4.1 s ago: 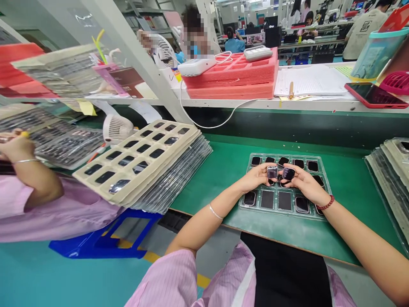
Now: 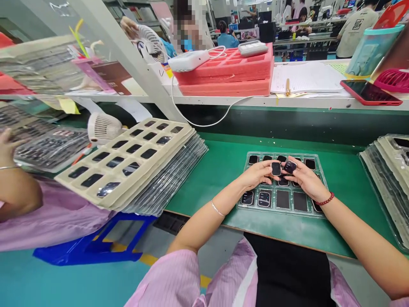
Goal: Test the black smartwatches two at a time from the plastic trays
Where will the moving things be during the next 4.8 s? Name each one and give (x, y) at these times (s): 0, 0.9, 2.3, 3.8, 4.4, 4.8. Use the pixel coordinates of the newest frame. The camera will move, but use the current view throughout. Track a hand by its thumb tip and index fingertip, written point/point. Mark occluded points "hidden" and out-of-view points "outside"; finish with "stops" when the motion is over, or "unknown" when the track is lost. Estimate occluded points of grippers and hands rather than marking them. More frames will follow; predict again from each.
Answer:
left hand: (276, 169)/(280, 162) (279, 177)/(282, 166) (280, 173)/(281, 170) (276, 169)/(278, 164) (276, 179)/(280, 164) (277, 174)/(280, 170)
right hand: (291, 170)/(288, 157) (290, 175)/(286, 165) (287, 172)/(283, 169) (289, 173)/(284, 164) (288, 177)/(284, 164) (289, 173)/(283, 168)

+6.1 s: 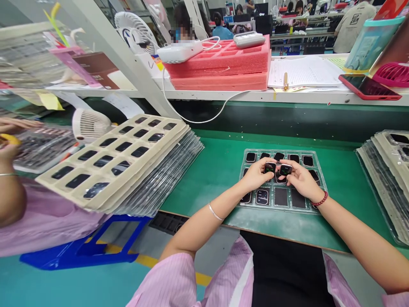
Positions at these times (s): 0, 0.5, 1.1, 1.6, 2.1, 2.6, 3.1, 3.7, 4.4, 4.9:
black smartwatch: (286, 170) (286, 171) (288, 170) (286, 171) (286, 169) (289, 172) (290, 172) (291, 173) (290, 173) (292, 177)
left hand: (275, 174)/(277, 164) (273, 175)/(277, 163) (276, 174)/(280, 160) (272, 176)/(278, 158) (268, 177)/(275, 157) (277, 175)/(280, 159) (280, 175)/(280, 166) (275, 165)/(278, 165) (278, 173)/(278, 166) (278, 171)/(276, 170)

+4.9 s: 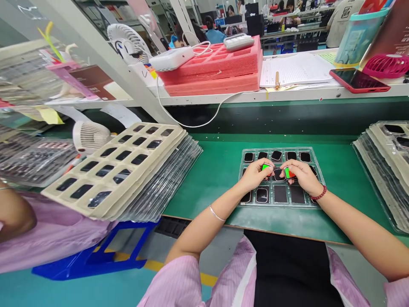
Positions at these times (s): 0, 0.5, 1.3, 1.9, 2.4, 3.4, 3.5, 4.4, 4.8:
black smartwatch: (289, 173) (286, 165) (288, 167) (285, 167) (284, 168) (288, 162) (288, 163) (288, 168) (287, 168)
left hand: (275, 169)/(274, 167) (273, 175)/(275, 164) (271, 174)/(276, 158) (275, 175)/(276, 163) (272, 176)/(276, 162) (275, 174)/(272, 159) (276, 175)/(274, 158) (274, 172)/(277, 159) (272, 173)/(277, 160)
right hand: (287, 167)/(281, 169) (285, 173)/(280, 160) (287, 175)/(281, 160) (283, 174)/(278, 161) (284, 176)/(277, 161) (285, 171)/(284, 156) (283, 173)/(282, 157) (284, 173)/(280, 162) (284, 173)/(280, 164)

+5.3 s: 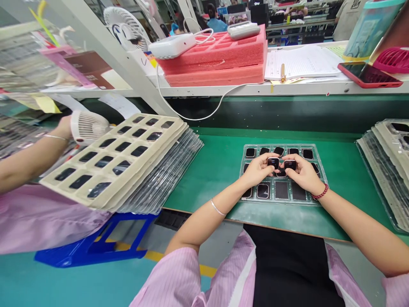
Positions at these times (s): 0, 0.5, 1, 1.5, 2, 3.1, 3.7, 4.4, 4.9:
black smartwatch: (290, 165) (290, 166) (291, 166) (292, 166) (300, 177) (300, 180) (300, 177) (299, 173) (294, 176)
black smartwatch: (273, 163) (272, 166) (273, 163) (284, 213) (266, 248) (274, 183) (273, 179) (273, 175) (271, 173)
left hand: (276, 168)/(279, 157) (277, 166)/(278, 160) (274, 169)/(279, 156) (266, 231)/(302, 197) (254, 280)/(286, 225) (278, 188)/(279, 174) unknown
right hand: (286, 170)/(282, 160) (287, 168)/(281, 161) (287, 171)/(282, 161) (288, 170)/(285, 160) (311, 174)/(295, 166) (298, 184)/(292, 170) unknown

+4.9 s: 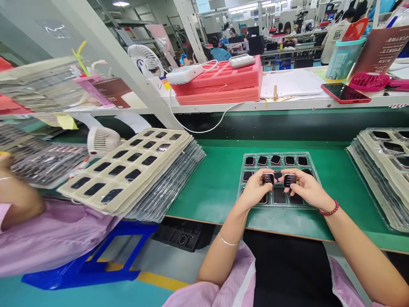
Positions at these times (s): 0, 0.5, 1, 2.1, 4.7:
left hand: (273, 186)/(274, 173) (274, 180)/(272, 164) (275, 184)/(273, 172) (274, 182)/(271, 174) (80, 200)/(55, 202)

